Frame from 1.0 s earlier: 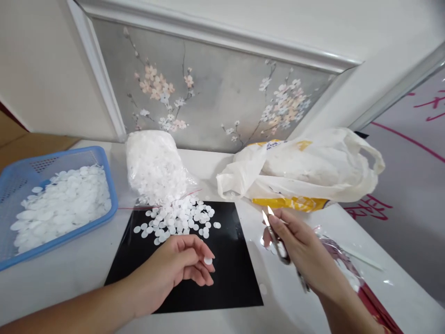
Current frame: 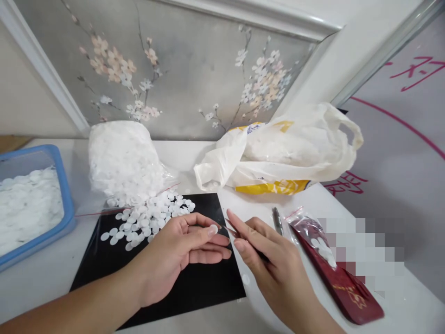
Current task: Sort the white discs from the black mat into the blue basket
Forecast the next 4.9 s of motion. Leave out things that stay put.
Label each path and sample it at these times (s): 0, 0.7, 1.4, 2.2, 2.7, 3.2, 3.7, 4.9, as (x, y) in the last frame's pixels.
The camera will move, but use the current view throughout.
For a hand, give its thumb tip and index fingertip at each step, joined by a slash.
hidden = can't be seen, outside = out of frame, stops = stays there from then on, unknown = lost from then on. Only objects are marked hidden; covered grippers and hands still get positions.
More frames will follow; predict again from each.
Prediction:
red-handled thread snips: (247, 243) (231, 245) (232, 247) (233, 254) (244, 234) (251, 220) (241, 226) (229, 234)
small white disc: (213, 229) (216, 234) (219, 238) (217, 248) (212, 239) hidden hidden hidden
left hand: (220, 224)/(220, 230) (222, 230)/(224, 237) (223, 234)/(226, 242) (226, 245)/(225, 252) (217, 234)/(219, 236) (145, 225)/(143, 234) (146, 239)/(147, 254) (222, 233)/(218, 232)
right hand: (239, 238)/(226, 212) (234, 244)/(218, 223) (235, 245)/(218, 226) (235, 251)/(218, 236) (247, 232)/(228, 213) (235, 230)/(238, 241) (229, 230)/(224, 235) (236, 240)/(221, 212)

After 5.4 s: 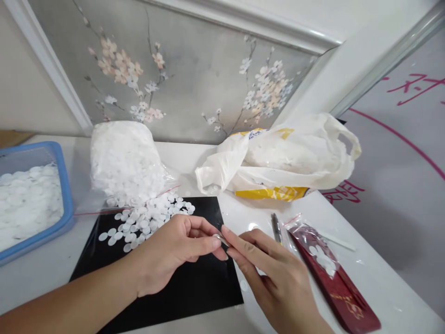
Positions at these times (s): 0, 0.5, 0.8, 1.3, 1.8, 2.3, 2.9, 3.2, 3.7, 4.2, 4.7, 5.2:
red-handled thread snips: (229, 247) (229, 249) (229, 249) (230, 251) (233, 245) (235, 241) (221, 241) (220, 242) (210, 246) hidden hidden hidden
small bunch of white discs: hidden hidden hidden hidden hidden hidden hidden hidden hidden hidden (125, 249) (104, 261)
small bunch of white discs: hidden hidden hidden hidden hidden hidden hidden hidden hidden hidden (183, 227) (192, 236)
left hand: (224, 241)/(222, 244) (225, 244)/(223, 251) (224, 243)/(222, 252) (226, 245)/(223, 253) (225, 244)/(228, 248) (137, 219)/(135, 228) (129, 270)/(142, 261) (129, 269)/(143, 264) (108, 222)/(96, 260) (132, 251)/(135, 250) (133, 239)/(124, 256) (127, 229)/(129, 254)
right hand: (236, 249)/(219, 228) (237, 251)/(219, 231) (236, 251)/(218, 231) (237, 254)/(218, 235) (245, 234)/(229, 215) (231, 238)/(224, 227) (219, 242)/(213, 225) (215, 245)/(211, 226) (212, 235)/(204, 241) (181, 250)/(177, 256) (188, 225)/(188, 228) (187, 240)/(184, 247)

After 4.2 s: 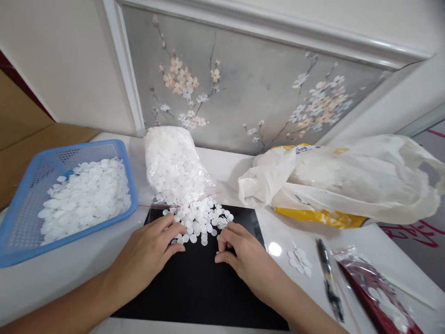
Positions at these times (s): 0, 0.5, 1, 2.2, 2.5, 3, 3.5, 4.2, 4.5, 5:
small bunch of white discs: hidden (181, 238) (167, 244) (167, 247) (167, 248) (165, 241) hidden hidden hidden hidden
small bunch of white discs: hidden (230, 228) (238, 239) (229, 235) (227, 234) (226, 248) hidden hidden hidden hidden
left hand: (183, 241)/(184, 240) (188, 230)/(179, 244) (185, 221)/(185, 243) (182, 239)/(183, 249) (188, 242)/(181, 252) (175, 223)/(184, 225) (176, 239)/(175, 240) (173, 242)/(172, 249) (180, 238)/(173, 249) (181, 239)/(180, 241)
right hand: (223, 250)/(222, 255) (234, 228)/(235, 231) (231, 242)/(231, 248) (217, 256)/(217, 263) (227, 229)/(232, 236) (220, 251)/(215, 259) (223, 244)/(221, 246) (209, 230)/(213, 233) (206, 240)/(201, 244) (209, 228)/(212, 238)

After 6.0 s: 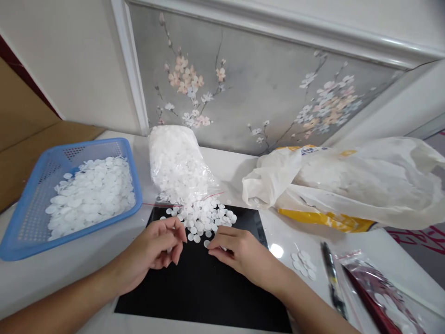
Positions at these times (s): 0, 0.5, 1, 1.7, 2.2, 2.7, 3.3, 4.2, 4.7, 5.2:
red-handled thread snips: hidden hidden hidden (271, 264) (270, 270) (259, 255) (295, 238) (270, 256) stops
small white disc: hidden hidden hidden (209, 271) (203, 268) (198, 265) (247, 255) (254, 248) (255, 252) (254, 255)
small white disc: hidden hidden hidden hidden (296, 329) (251, 318) (268, 275) stops
small bunch of white discs: hidden hidden hidden (189, 275) (185, 276) (181, 278) (225, 253) (228, 245) stops
left hand: (181, 242)/(181, 242) (187, 242)/(189, 241) (188, 236)/(184, 249) (209, 246)/(213, 264) (206, 266)/(203, 276) (203, 264)/(204, 260) (253, 250)/(249, 257) (264, 249)/(262, 259) (264, 252)/(263, 266) (264, 254)/(262, 267)
right hand: (211, 249)/(208, 255) (215, 242)/(212, 241) (217, 228)/(225, 240) (267, 247)/(268, 259) (172, 296)/(163, 277) (254, 253)/(250, 255) (287, 233)/(271, 227) (273, 259)/(256, 240) (272, 260)/(255, 243) (275, 260)/(257, 246)

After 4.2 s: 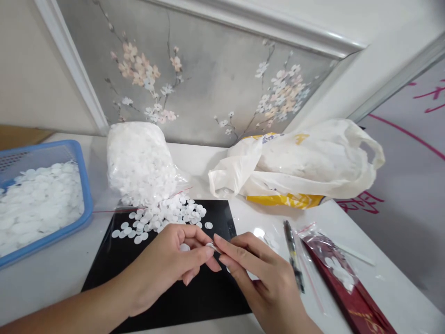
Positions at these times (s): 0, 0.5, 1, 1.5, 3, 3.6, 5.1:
red-handled thread snips: (221, 253) (220, 257) (222, 255) (242, 229) (243, 237) stops
handful of white discs: hidden hidden hidden hidden hidden (128, 161) (149, 253)
left hand: (218, 247)/(219, 256) (218, 250)/(219, 264) (217, 252)/(217, 265) (230, 263)/(219, 274) (112, 269)/(133, 248) (132, 265)/(124, 219) unknown
right hand: (229, 255)/(213, 237) (228, 256)/(211, 242) (230, 255)/(214, 244) (239, 225)/(233, 215) (110, 168)/(110, 145) (116, 162)/(123, 151) (176, 244)/(163, 245)

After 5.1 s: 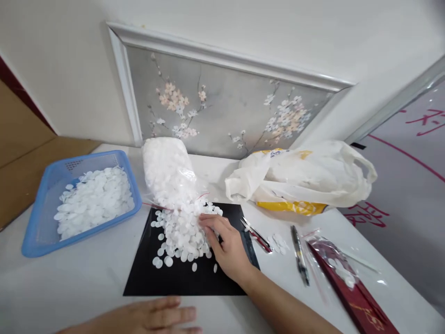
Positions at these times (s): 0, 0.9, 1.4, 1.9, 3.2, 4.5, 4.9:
handful of white discs: (191, 229) (200, 220) stops
right hand: (206, 228)/(197, 229) (258, 233)/(261, 236) (243, 255)/(221, 249) (235, 257)/(219, 245) (263, 231)/(257, 222) (241, 250)/(231, 245) (245, 240)/(238, 244)

